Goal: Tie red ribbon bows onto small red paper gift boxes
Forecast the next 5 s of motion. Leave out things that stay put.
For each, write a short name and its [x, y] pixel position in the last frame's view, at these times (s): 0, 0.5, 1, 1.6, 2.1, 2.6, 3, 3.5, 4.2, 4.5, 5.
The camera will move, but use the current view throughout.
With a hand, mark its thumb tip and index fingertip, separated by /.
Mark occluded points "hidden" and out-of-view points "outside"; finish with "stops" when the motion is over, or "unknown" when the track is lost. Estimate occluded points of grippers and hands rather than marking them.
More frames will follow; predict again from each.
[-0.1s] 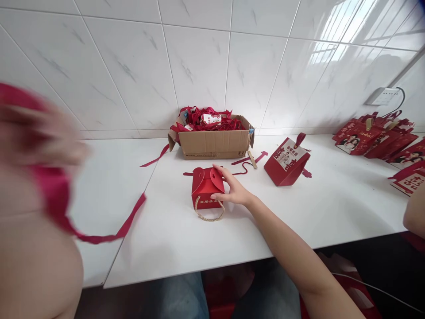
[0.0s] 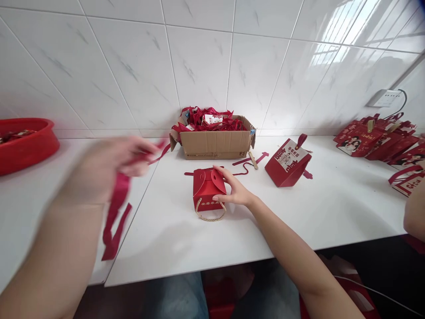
small red gift box with gold rope handles: [209, 190] [206, 196] [206, 195] [206, 196] [209, 197] [210, 194] [208, 196] [204, 198] stops
red satin ribbon: [117, 202] [162, 217] [161, 208] [167, 207] [169, 209] [186, 198] [184, 201] [176, 207] [175, 209] [176, 208] [179, 207]
left hand: [161, 148]/[169, 159] [194, 180]/[191, 182] [194, 177]/[187, 184] [204, 178]/[199, 183] [209, 188]/[209, 181] [221, 163]/[215, 175] [215, 170]/[212, 175] [215, 176]/[213, 183] [216, 176]/[214, 183] [219, 177]/[218, 184] [226, 172]/[223, 174]
right hand: [213, 201]/[213, 166] [207, 191]/[205, 178] [204, 186]/[202, 180] [204, 182]/[202, 183] [222, 167]/[222, 173] [224, 178]/[220, 162] [217, 198]/[215, 173] [217, 201]/[216, 175] [219, 203]/[217, 175] [219, 196]/[217, 170] [224, 176]/[229, 186]

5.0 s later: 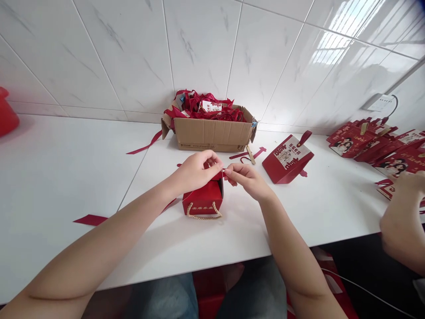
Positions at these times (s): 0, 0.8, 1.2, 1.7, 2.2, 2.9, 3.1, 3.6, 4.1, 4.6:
red satin ribbon: [171, 205] [185, 192] [196, 180] [206, 174] [213, 172] [214, 173] [210, 173] [199, 155] [200, 141] [200, 137]
left hand: [227, 167]/[222, 168] [197, 152]/[185, 158] [190, 190]/[187, 188] [187, 199]/[176, 201] unknown
right hand: [225, 171]/[229, 183] [271, 144]/[268, 163] [224, 170]/[231, 197] [231, 163]/[236, 173] [246, 153]/[239, 154] [248, 153]/[240, 156] [247, 149]/[237, 150] [228, 109]/[218, 115] [229, 106]/[218, 108] [231, 102]/[220, 102]

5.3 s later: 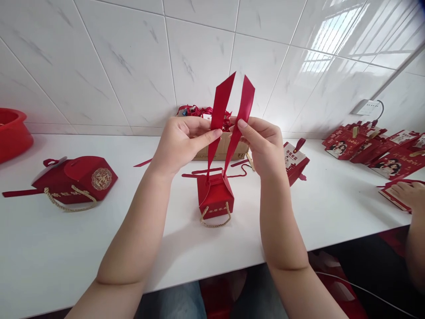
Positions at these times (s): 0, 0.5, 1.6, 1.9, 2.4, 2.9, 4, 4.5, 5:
red satin ribbon: [211, 157] [215, 153] [223, 139] [225, 143] [226, 146] [219, 143] [219, 170] [217, 174] [220, 178]
left hand: [226, 132]/[226, 130] [230, 132]/[225, 126] [230, 134]/[219, 138] [223, 139]/[223, 142] [223, 156]/[223, 157] [219, 134]/[213, 145] [193, 130]/[194, 133] [193, 143]/[193, 147] [194, 149]/[189, 144]
right hand: [241, 121]/[229, 121] [233, 125]/[227, 122] [227, 124]/[221, 142] [229, 125]/[218, 143] [227, 129]/[219, 143] [226, 142]/[220, 148] [247, 189]/[251, 199] [258, 204]/[264, 211] [265, 206]/[258, 210]

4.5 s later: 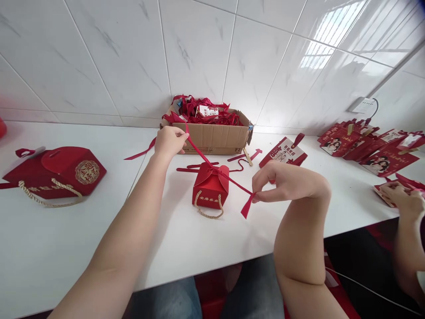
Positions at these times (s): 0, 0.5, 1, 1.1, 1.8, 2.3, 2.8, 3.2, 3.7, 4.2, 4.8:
small red gift box with gold rope handles: [211, 187] [215, 187] [214, 188] [214, 188] [214, 189] [215, 189] [215, 190] [218, 191] [218, 195] stops
red satin ribbon: [213, 168] [216, 173] [215, 174] [217, 174] [216, 177] [216, 179] [222, 182] [227, 182] [229, 179] [232, 177] [230, 181]
left hand: [188, 136]/[188, 139] [189, 142]/[184, 137] [214, 176]/[219, 171] [214, 177]/[219, 172] [210, 176]/[206, 179] [209, 175]/[203, 181] [211, 178]/[210, 177] [218, 183]/[219, 183] [219, 186]/[219, 186] [221, 185]/[219, 187] [231, 176]/[230, 163]
right hand: [256, 200]/[262, 208] [262, 202]/[255, 206] [231, 177]/[229, 165] [224, 183]/[221, 172] [227, 176]/[223, 178] [229, 180]/[230, 182] [234, 168]/[239, 189] [236, 183]/[233, 187] [239, 176]/[233, 181] [241, 175]/[231, 171] [233, 178]/[225, 166]

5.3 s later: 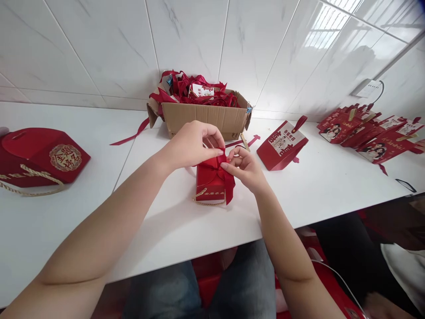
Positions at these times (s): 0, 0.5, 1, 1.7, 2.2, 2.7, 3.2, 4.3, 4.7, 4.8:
red satin ribbon: [222, 168] [223, 166] [224, 172] [228, 170] [222, 162] [221, 162] [223, 156] [218, 159] stops
left hand: [224, 152]/[223, 151] [222, 155]/[221, 147] [214, 167]/[211, 169] [219, 167]/[213, 167] [209, 158]/[221, 147] [226, 152]/[226, 141] [223, 152]/[215, 154] [224, 141]/[227, 141] [224, 153]/[228, 151] [225, 157]/[226, 150]
right hand: [223, 164]/[229, 161] [221, 164]/[222, 164] [223, 170]/[224, 171] [227, 165]/[226, 168] [224, 166]/[220, 168] [216, 172]/[216, 180] [219, 155]/[220, 165] [219, 159]/[228, 149] [218, 163]/[225, 152] [217, 164]/[225, 153]

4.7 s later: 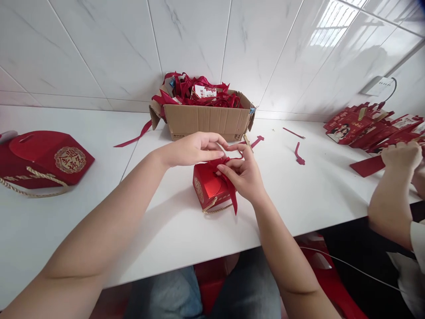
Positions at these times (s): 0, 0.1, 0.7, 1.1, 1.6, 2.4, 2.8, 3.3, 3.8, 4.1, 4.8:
small red gift box with gold rope handles: [212, 186] [212, 186] [213, 187] [216, 184] [218, 182] [220, 179] [211, 180] [211, 179] [213, 178] [214, 177] [217, 179]
left hand: [227, 155]/[230, 152] [227, 159]/[228, 152] [221, 171]/[222, 156] [224, 164]/[229, 152] [222, 158]/[229, 150] [221, 162]/[217, 165] [211, 160]/[214, 164] [212, 157]/[211, 164] [212, 157]/[212, 162] [212, 157]/[212, 161] [215, 156]/[216, 160]
right hand: [220, 165]/[228, 153] [219, 166]/[227, 155] [219, 165]/[220, 165] [224, 160]/[223, 163] [225, 163]/[224, 164] [227, 158]/[223, 159] [221, 166]/[216, 161] [225, 166]/[215, 158] [233, 163]/[227, 156] [236, 157]/[233, 152] [225, 161]/[227, 149]

